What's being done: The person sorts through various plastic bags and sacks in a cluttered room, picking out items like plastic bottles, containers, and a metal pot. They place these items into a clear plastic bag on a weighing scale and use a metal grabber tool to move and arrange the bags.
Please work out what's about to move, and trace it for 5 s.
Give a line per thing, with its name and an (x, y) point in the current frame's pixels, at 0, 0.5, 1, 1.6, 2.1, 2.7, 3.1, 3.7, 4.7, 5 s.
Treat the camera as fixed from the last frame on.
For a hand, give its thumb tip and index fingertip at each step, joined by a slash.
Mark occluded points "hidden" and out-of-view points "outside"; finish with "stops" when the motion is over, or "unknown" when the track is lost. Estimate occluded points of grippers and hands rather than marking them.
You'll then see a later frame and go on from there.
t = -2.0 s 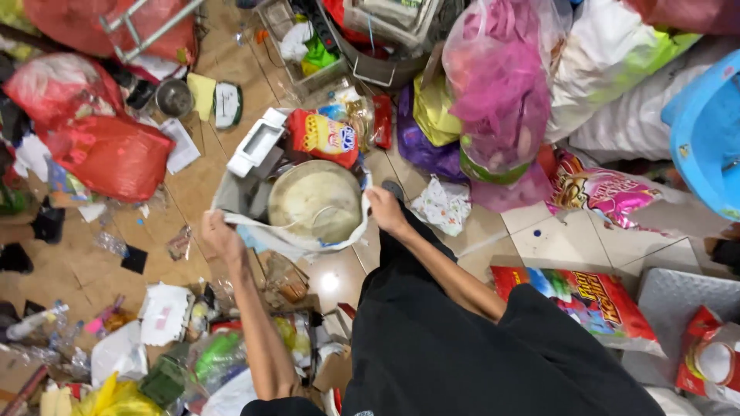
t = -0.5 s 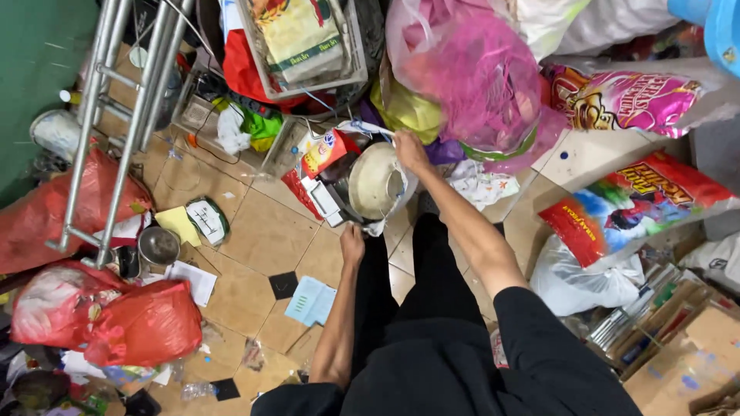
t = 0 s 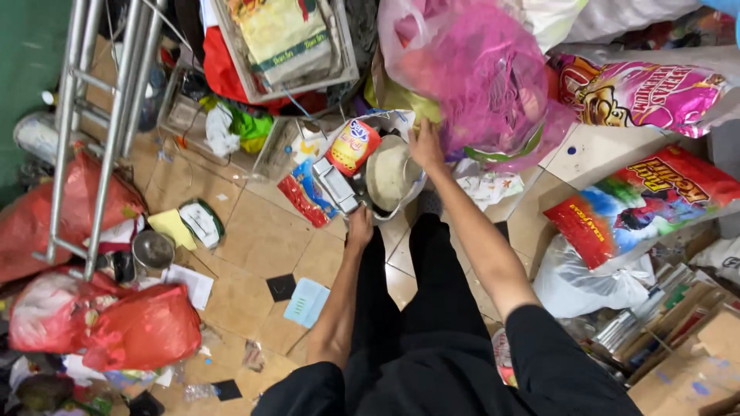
white sack filled with plastic containers: (370, 168) (381, 149) stops
red printed clear rice bag: (642, 208) (642, 208) (642, 208) (642, 208) (642, 208) (642, 208) (653, 210) (714, 230) (576, 351) (481, 383)
left hand: (369, 201)/(368, 204) (408, 183)/(404, 186) (408, 222)/(400, 220) (490, 291)/(491, 283) (570, 319)/(575, 312) (562, 257)/(559, 251) (562, 225)/(560, 227) (609, 231)/(605, 213) (519, 372)/(515, 366) outside
right hand: (412, 125)/(419, 118) (423, 181)/(427, 162) (433, 214)/(442, 190) (525, 315)/(556, 306) (586, 353)/(612, 356) (596, 287)/(615, 284) (598, 267)/(607, 260) (720, 252)/(732, 244) (691, 371)/(680, 359) (571, 375)/(560, 364)

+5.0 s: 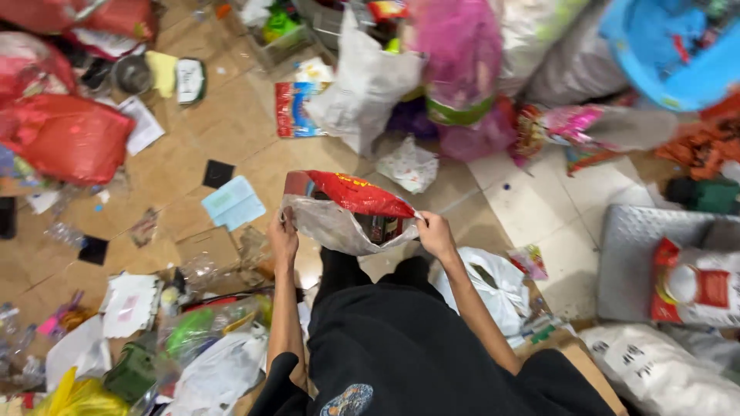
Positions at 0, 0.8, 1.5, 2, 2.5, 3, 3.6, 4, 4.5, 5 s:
red printed clear rice bag: (349, 211) (235, 81) (293, 38) (302, 20) (301, 35) stops
left hand: (291, 208)/(293, 217) (176, 64)/(180, 66) outside outside (279, 77)/(300, 70) (332, 215)/(359, 218) (439, 257)/(471, 258) (482, 264)/(503, 264) (451, 260)/(449, 237) (449, 259)/(449, 259)
right hand: (419, 218)/(416, 215) (289, 102)/(288, 104) (312, 77)/(312, 83) (317, 54)/(332, 70) (302, 102)/(321, 121) (320, 225)/(337, 251) (401, 269)/(418, 288) (447, 290)/(463, 301) (484, 288)/(500, 289) (477, 308)/(481, 306)

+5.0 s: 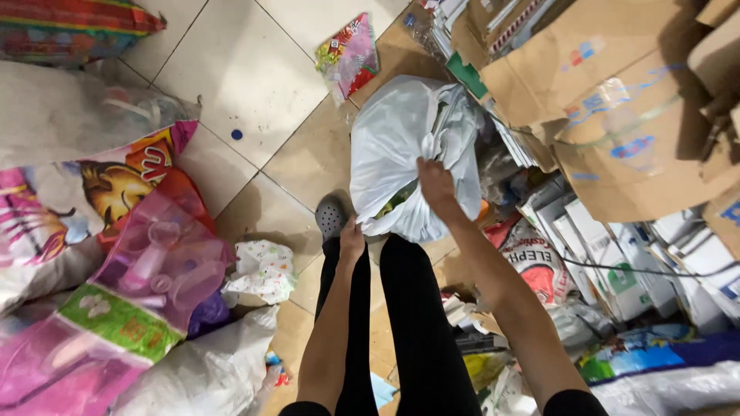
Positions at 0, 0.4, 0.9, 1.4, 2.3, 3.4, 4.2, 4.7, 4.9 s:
knotted pale blue plastic bag: (414, 159) (380, 216) outside outside outside outside outside outside hidden
left hand: (359, 218)/(359, 212) (330, 275)/(327, 260) outside outside outside outside outside unknown
right hand: (426, 173)/(422, 164) (435, 232)/(421, 224) outside outside outside outside unknown

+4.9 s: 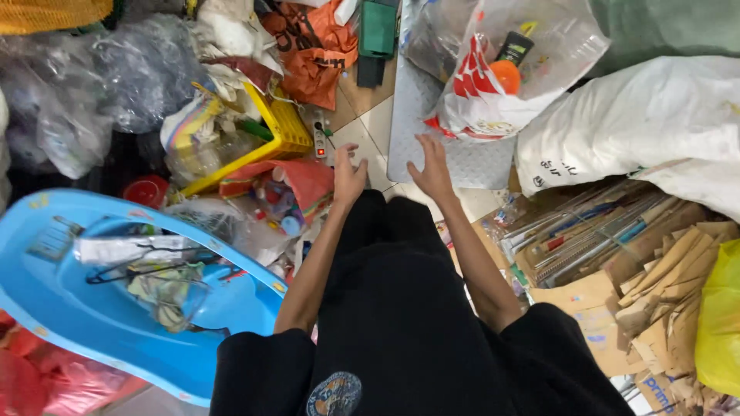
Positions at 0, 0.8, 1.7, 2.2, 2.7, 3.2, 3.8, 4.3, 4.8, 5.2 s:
green plastic tray: (377, 29) (377, 29) (384, 23) outside outside hidden hidden hidden hidden hidden
black ribbed plastic tray: (370, 70) (370, 70) (370, 70) (342, 13) outside outside outside stops
white bottle with dark red cap: hidden hidden hidden hidden hidden hidden hidden hidden (367, 47) (372, 61)
round cream plastic container: hidden hidden hidden hidden outside outside outside (396, 44) (385, 21) (388, 31)
left hand: (365, 160)/(355, 146) (352, 62)/(342, 58) (385, 46)/(365, 45) (378, 2)/outside outside outside outside (366, 13)/(348, 1) (369, 39)/(358, 37) (374, 48)/(370, 49)
right hand: (409, 165)/(418, 135) (379, 51)/(386, 31) (391, 43)/(404, 51) (393, 11)/(396, 12) outside outside (381, 38)/(383, 38) (395, 67)/(411, 70) (375, 49)/(396, 36) (386, 52)/(403, 51)

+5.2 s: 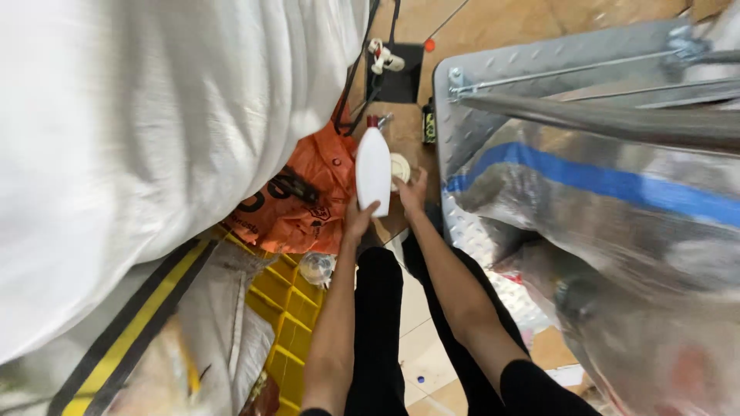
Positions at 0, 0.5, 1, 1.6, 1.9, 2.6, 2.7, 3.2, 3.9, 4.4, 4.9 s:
white bottle with dark red cap: (372, 170) (342, 220) outside outside outside stops
round cream plastic container: (398, 171) (391, 273) hidden hidden hidden hidden hidden hidden hidden hidden hidden
left hand: (379, 201)/(371, 190) outside/(272, 346) unknown
right hand: (395, 176)/(421, 164) (379, 264)/(411, 224) unknown

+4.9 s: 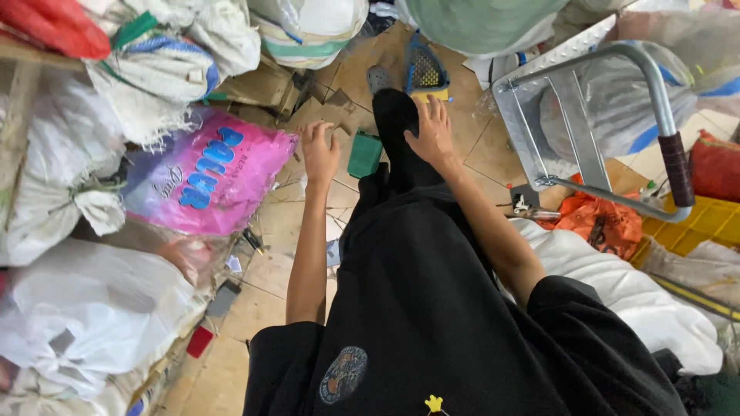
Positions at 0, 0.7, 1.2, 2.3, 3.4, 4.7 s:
grey metal platform trolley: (590, 110) (590, 110) (590, 110) (590, 110) (632, 97) (714, 66)
left hand: (335, 136)/(330, 125) (436, 44)/(434, 10) (449, 15)/outside outside (621, 83)/(613, 82) outside
right hand: (407, 133)/(417, 97) (458, 56)/outside (500, 26)/outside (526, 21)/outside (664, 190)/(673, 192) outside

